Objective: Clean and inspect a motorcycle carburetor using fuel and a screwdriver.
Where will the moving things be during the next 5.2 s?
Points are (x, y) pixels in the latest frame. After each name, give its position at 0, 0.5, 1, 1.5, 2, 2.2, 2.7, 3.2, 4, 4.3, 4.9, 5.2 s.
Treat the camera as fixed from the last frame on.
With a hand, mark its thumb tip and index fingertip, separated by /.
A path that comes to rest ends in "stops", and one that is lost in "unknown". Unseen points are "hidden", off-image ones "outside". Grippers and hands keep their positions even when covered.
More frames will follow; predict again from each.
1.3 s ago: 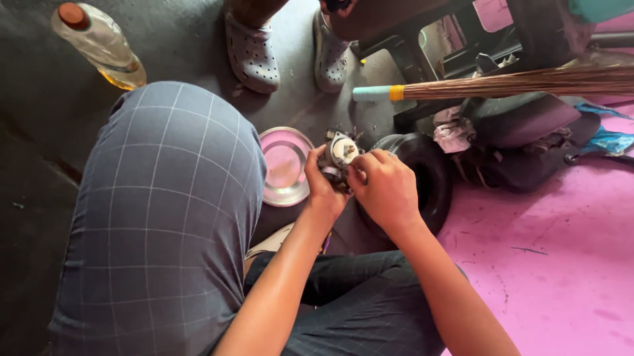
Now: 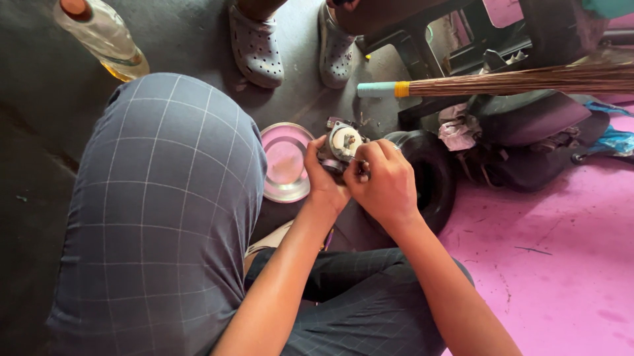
left hand: (320, 138)/(340, 137) (320, 137)/(340, 135) (319, 138)/(340, 135) (319, 134)/(355, 135) (320, 133)/(351, 132) (320, 132)/(352, 131) (318, 134)/(351, 132) (318, 132)/(350, 131) (315, 133)/(345, 128) stops

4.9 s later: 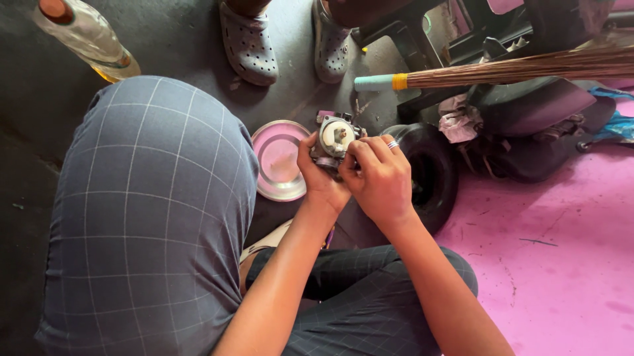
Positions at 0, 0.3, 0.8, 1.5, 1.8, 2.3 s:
right hand: (351, 153)/(353, 148) (352, 155)/(354, 151) (357, 161)/(363, 155) (362, 160)/(368, 152) (423, 141)/(430, 137) (457, 197)/(460, 197)

